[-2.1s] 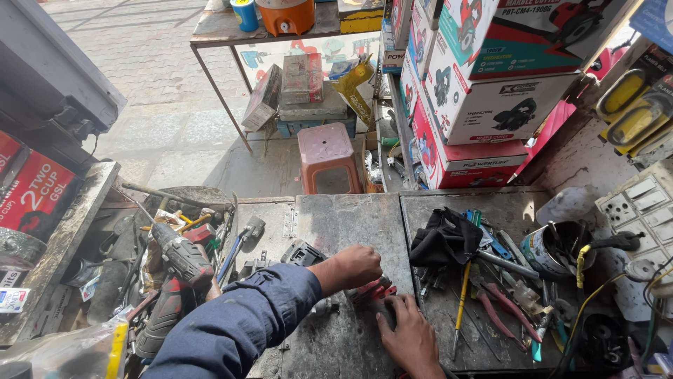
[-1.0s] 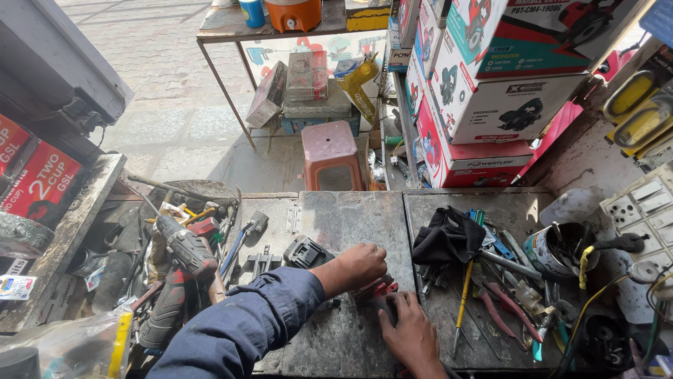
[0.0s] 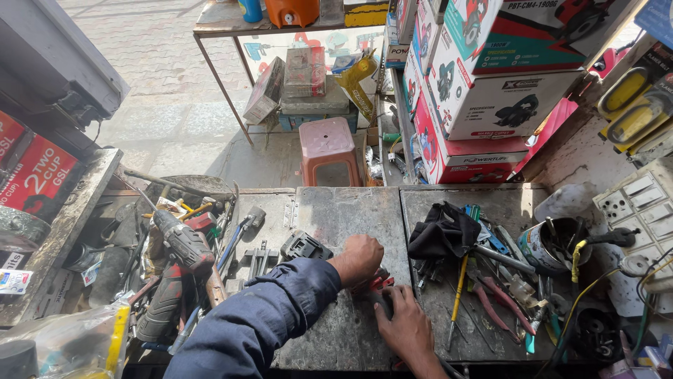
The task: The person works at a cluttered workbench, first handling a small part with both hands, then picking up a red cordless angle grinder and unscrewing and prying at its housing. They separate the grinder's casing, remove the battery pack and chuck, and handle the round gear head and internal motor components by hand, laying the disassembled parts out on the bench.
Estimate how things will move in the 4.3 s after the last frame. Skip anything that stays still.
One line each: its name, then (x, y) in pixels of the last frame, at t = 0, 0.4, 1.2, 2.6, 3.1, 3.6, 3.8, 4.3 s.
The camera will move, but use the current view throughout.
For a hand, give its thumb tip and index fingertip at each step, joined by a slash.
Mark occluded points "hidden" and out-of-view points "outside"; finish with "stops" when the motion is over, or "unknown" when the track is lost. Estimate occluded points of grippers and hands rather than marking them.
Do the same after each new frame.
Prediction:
left hand: (376, 269)/(371, 261) (372, 271)/(366, 267) (388, 279)/(376, 267) (377, 273)/(370, 265) (362, 264)/(357, 262) (377, 277)/(372, 274) (383, 271)/(376, 263) (359, 264)/(361, 262)

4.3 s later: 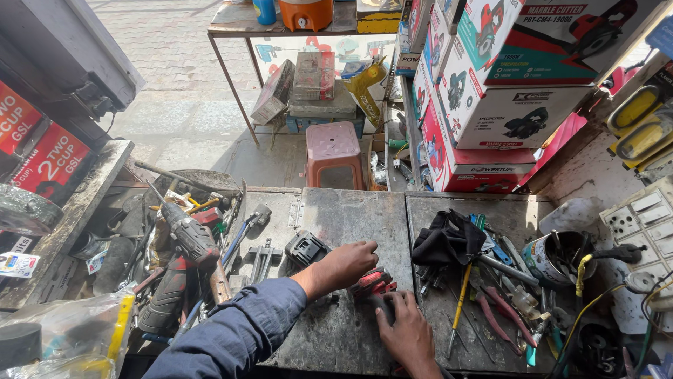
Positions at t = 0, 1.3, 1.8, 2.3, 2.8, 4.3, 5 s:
left hand: (362, 268)/(364, 266) (373, 272)/(368, 270) (367, 262)/(369, 257) (371, 260)/(369, 258) (372, 260)/(367, 259) (371, 263)/(376, 257) (376, 262)/(363, 260)

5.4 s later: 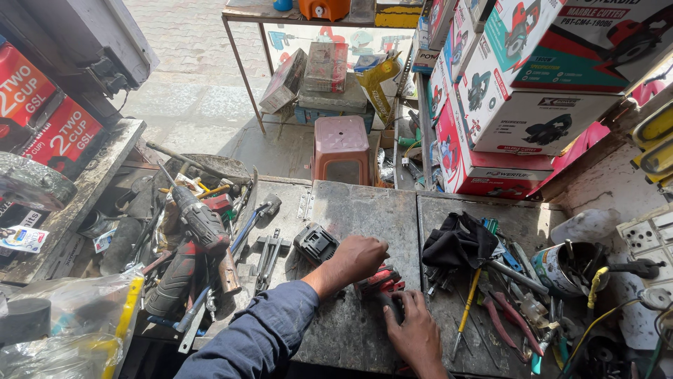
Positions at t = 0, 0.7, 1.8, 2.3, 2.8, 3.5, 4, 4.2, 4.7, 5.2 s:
red power tool body with motor: (386, 292) (385, 291) (397, 314) (397, 314) (395, 316) (391, 302) (389, 299) (389, 298) (392, 313) (388, 315)
red and black housing half: (386, 290) (385, 289) (395, 311) (395, 310) (393, 313) (390, 300) (388, 297) (389, 295) (327, 238) (285, 256)
small black screw: (386, 256) (379, 240) (374, 250) stops
left hand: (385, 257)/(376, 255) (380, 242)/(368, 242) (374, 305)/(374, 263) (373, 302)/(372, 269) (369, 305)/(378, 261) (433, 361)/(432, 321) (426, 346)/(430, 317) (423, 343)/(428, 315) (346, 292)/(362, 268) (287, 312)/(310, 278)
right hand: (387, 308)/(396, 296) (387, 309)/(397, 296) (420, 351)/(424, 315) (424, 347)/(423, 316) (426, 344)/(424, 318) (424, 351)/(424, 312) (415, 340)/(423, 313) (415, 342)/(420, 311) (416, 347)/(417, 315) (412, 362)/(412, 332)

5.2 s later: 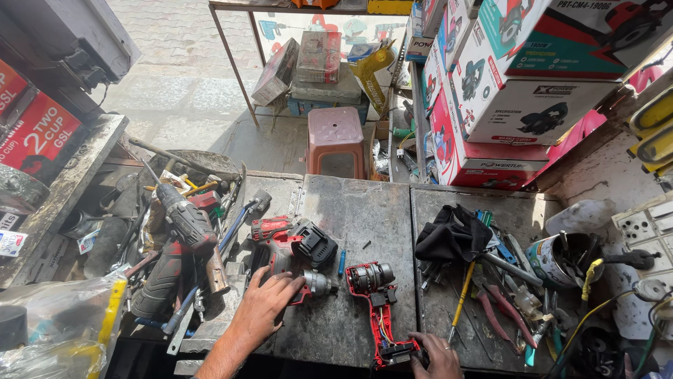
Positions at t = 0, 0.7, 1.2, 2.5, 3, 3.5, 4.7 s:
red power tool body with motor: (381, 311) (364, 313) (364, 312) (359, 319) stops
red and black housing half: (276, 253) (272, 256) (271, 268) stops
round metal gear assembly: (383, 275) (381, 285) (381, 285) (388, 287) (399, 290) (396, 289) (393, 288)
left hand: (279, 310)/(301, 275) (264, 323)/(288, 285) (331, 315)/(324, 277) (382, 311)/(368, 266) stops
right hand: (406, 356)/(406, 326) (367, 369)/(374, 348) (397, 345)/(402, 320) (382, 293)/(388, 280) (394, 292)/(398, 279) (386, 298)/(395, 281) (385, 293)/(389, 279)

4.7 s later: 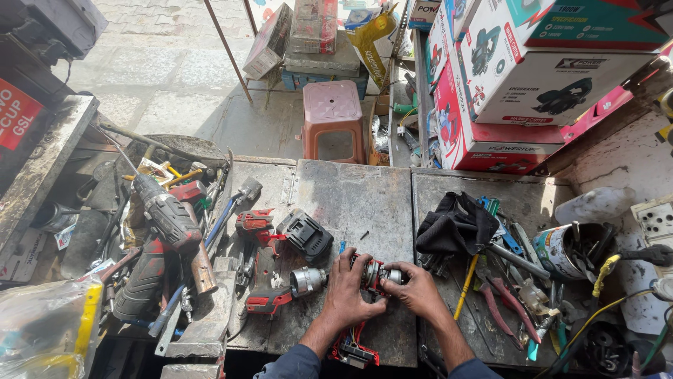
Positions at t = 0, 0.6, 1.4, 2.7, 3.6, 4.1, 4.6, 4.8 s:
red power tool body with motor: (360, 312) (359, 312) (365, 291) stops
round metal gear assembly: (392, 277) (403, 285) (392, 322) (380, 339) (385, 340) (383, 342) (384, 345) (382, 348)
left hand: (383, 301)/(368, 256) (383, 302)/(367, 253) (399, 346)/(391, 304) (389, 359)/(382, 319) (389, 365)/(389, 321) (386, 370)/(386, 320) (388, 374)/(389, 321) outside/(390, 330)
right hand: (383, 283)/(387, 268) (403, 279)/(396, 272) (407, 321)/(388, 304) (395, 343)/(376, 320) (396, 347)/(379, 319) (398, 339)/(375, 317) (402, 344)/(375, 321) (403, 345)/(373, 323)

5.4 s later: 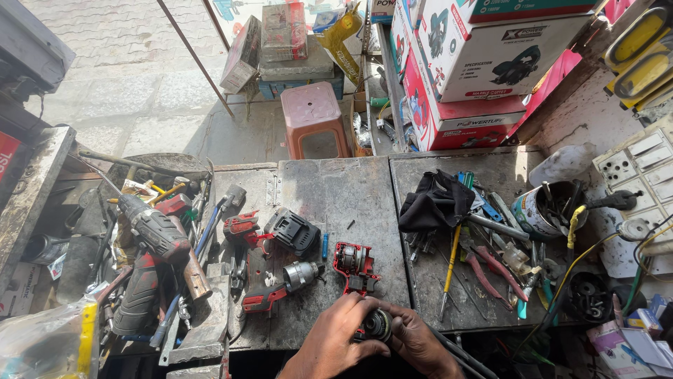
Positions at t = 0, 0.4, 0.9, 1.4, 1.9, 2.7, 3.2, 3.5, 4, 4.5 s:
round metal gear assembly: (376, 324) (376, 326) (377, 324) (381, 325) (378, 323) (393, 333) (397, 337) (395, 336) (392, 336) (390, 333)
left hand: (386, 356)/(377, 302) (385, 361)/(374, 303) (377, 345)/(379, 304) (381, 354)/(382, 307) (383, 351)/(378, 299) (404, 364)/(387, 307) (400, 359)/(391, 324) (399, 361)/(389, 324) (394, 360)/(385, 325) (394, 362)/(383, 323)
right hand: (398, 319)/(368, 305) (397, 319)/(368, 303) (393, 319)/(369, 299) (388, 335)/(371, 300) (390, 332)/(372, 301) (413, 341)/(382, 304) (421, 344)/(384, 307) (416, 344)/(382, 307) (413, 343)/(381, 306) (408, 341)/(380, 303)

